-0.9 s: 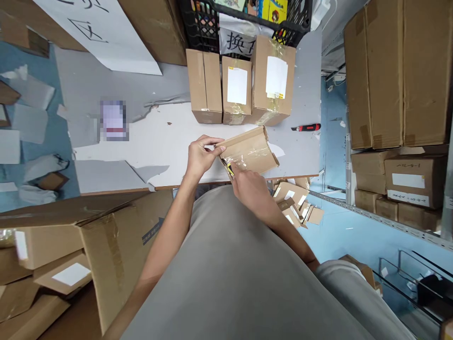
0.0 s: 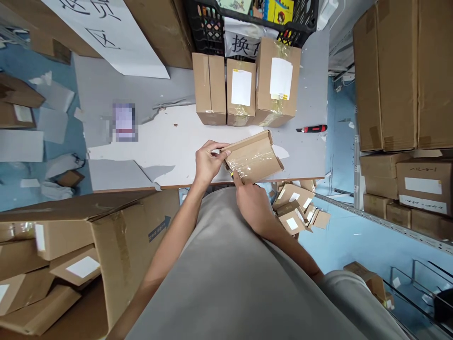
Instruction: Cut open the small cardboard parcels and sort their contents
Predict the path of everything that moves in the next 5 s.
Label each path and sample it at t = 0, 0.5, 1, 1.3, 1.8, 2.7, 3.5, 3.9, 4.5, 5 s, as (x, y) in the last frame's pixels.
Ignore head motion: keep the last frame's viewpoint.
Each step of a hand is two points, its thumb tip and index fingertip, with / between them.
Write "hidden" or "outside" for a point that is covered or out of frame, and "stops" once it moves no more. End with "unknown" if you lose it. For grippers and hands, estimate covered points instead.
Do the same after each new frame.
small taped cardboard parcel: (253, 157) (250, 157) (244, 155) (244, 155) (246, 154) (244, 156) (223, 155) (193, 153) stops
yellow and black utility knife: (232, 175) (268, 169) (282, 159) (279, 161) (236, 177) (221, 172) (262, 169) (237, 165) (234, 163) (232, 166)
left hand: (230, 150)/(229, 148) (230, 156)/(219, 140) (231, 164)/(219, 132) (229, 161)/(221, 132) (229, 147)/(223, 133) (224, 150)/(226, 139) (196, 137)/(203, 133) (203, 148)/(206, 141) (219, 157)/(226, 151) (219, 157)/(226, 151)
right hand: (243, 189)/(236, 172) (267, 174)/(266, 164) (271, 159)/(273, 161) (270, 163)/(272, 164) (236, 183)/(236, 166) (223, 182)/(224, 169) (253, 167)/(251, 175) (232, 168)/(234, 170) (234, 169)/(234, 156) (231, 171)/(235, 156)

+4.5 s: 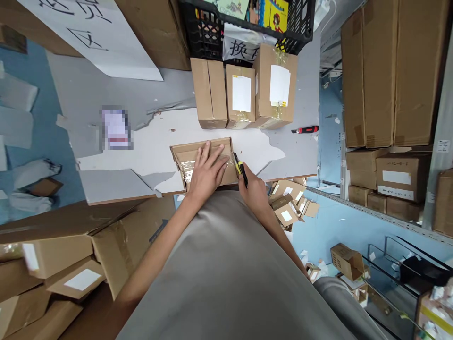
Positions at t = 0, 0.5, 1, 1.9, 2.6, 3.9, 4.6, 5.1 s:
small taped cardboard parcel: (205, 162) (204, 163) (206, 164) (204, 165) (192, 168) (225, 158) stops
yellow and black utility knife: (241, 170) (238, 173) (239, 175) (238, 170) (255, 158) (256, 167) stops
left hand: (227, 166)/(232, 159) (227, 166)/(233, 159) (226, 167)/(233, 159) (226, 169)/(231, 158) (189, 169)/(175, 154) (203, 169)/(200, 168) (204, 166)/(194, 160) (197, 164)/(200, 164)
right hand: (242, 176)/(240, 163) (239, 178)/(240, 163) (240, 185)/(244, 170) (241, 180)/(240, 161) (249, 158)/(248, 166) (252, 168)/(253, 160) stops

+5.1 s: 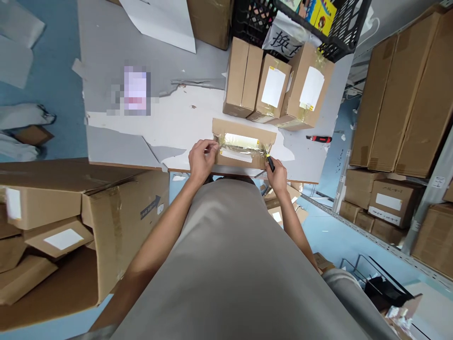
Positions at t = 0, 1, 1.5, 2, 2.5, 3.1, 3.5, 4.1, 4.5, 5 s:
small taped cardboard parcel: (243, 144) (238, 148) (241, 150) (238, 148) (238, 149) (240, 152) (219, 145) (216, 140) stops
yellow and black utility knife: (270, 163) (233, 152) (250, 155) (271, 155) (270, 159) (274, 165) (276, 169) (267, 153) (258, 153) (259, 151)
left hand: (216, 146)/(218, 147) (217, 149)/(217, 150) (216, 151)/(216, 152) (210, 146)/(210, 146) (211, 145)/(209, 146) (214, 146)/(211, 147) (188, 139)/(184, 141) (191, 148)/(187, 148) (195, 147)/(165, 128) (245, 141)/(251, 125)
right hand: (268, 162)/(267, 157) (244, 152)/(238, 150) (260, 156)/(254, 154) (279, 159)/(271, 156) (275, 164)/(268, 160) (278, 171)/(269, 165) (267, 169)/(268, 173) (258, 152)/(258, 158) (251, 156)/(251, 156) (253, 154)/(254, 146)

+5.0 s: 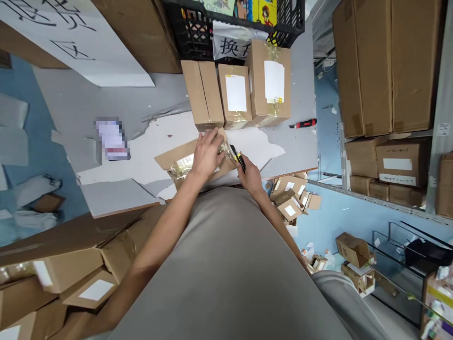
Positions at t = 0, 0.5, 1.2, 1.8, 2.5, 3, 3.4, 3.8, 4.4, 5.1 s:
small taped cardboard parcel: (198, 159) (198, 158) (198, 160) (204, 167) (204, 166) (202, 166) (206, 171) (204, 171) (219, 158) (222, 150)
yellow and black utility knife: (239, 160) (232, 150) (241, 161) (247, 174) (269, 162) (264, 172) stops
left hand: (225, 152)/(226, 135) (219, 156)/(223, 130) (219, 155)/(223, 138) (225, 150)/(223, 139) (185, 179)/(171, 149) (173, 161)/(165, 149) unknown
right hand: (237, 163)/(237, 154) (235, 163)/(235, 151) (239, 171)/(235, 157) (243, 176)/(238, 167) (265, 166)/(269, 156) (230, 168)/(230, 161) (234, 171)/(234, 166) (235, 172)/(235, 171) (255, 160)/(250, 159) (241, 170)/(242, 165)

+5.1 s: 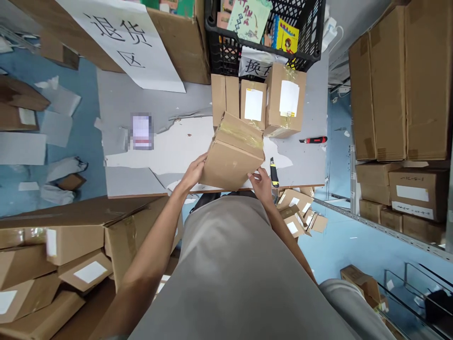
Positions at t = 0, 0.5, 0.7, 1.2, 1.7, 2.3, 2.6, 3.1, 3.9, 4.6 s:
small taped cardboard parcel: (234, 153) (243, 145) (243, 145) (242, 148) (243, 149) (238, 152) (235, 148) (234, 149) stops
yellow and black utility knife: (274, 173) (274, 173) (274, 173) (271, 170) (274, 164) (269, 154) (272, 153) (277, 153) (273, 151) (271, 152)
left hand: (208, 162)/(215, 155) (219, 168)/(215, 158) (223, 165)/(218, 146) (220, 163)/(218, 149) (223, 165)/(221, 143) (219, 166)/(212, 159) (247, 163)/(253, 152) (256, 163)/(261, 151) (256, 172)/(263, 151) (256, 173)/(264, 153)
right hand: (248, 172)/(249, 169) (270, 168)/(266, 162) (264, 158)/(264, 153) (273, 173)/(280, 168) (276, 168)/(276, 170) (264, 160)/(268, 165) (267, 160)/(265, 164) (266, 169)/(269, 158) (267, 171)/(270, 152) (267, 171)/(270, 149)

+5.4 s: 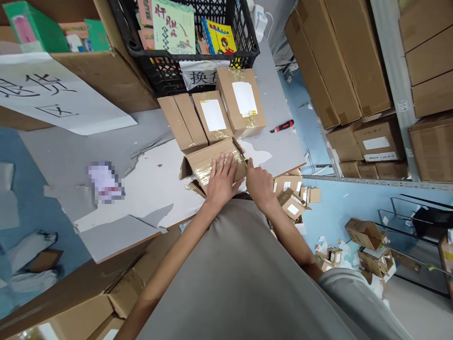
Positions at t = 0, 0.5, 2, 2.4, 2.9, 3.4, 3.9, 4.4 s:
small taped cardboard parcel: (214, 165) (214, 167) (215, 166) (228, 162) (217, 166) (213, 178) (213, 175) (212, 173)
yellow and black utility knife: (246, 161) (249, 167) (261, 163) stops
left hand: (240, 178)/(240, 158) (242, 179)/(239, 160) (174, 187)/(164, 178) (184, 178)/(194, 180) (184, 176)/(188, 179) unknown
right hand: (252, 173)/(249, 154) (253, 181)/(250, 162) (245, 154)/(252, 140) (246, 152)/(248, 145) (255, 156)/(253, 155) (236, 169)/(237, 155) (228, 139)/(230, 141) (228, 150)/(226, 143)

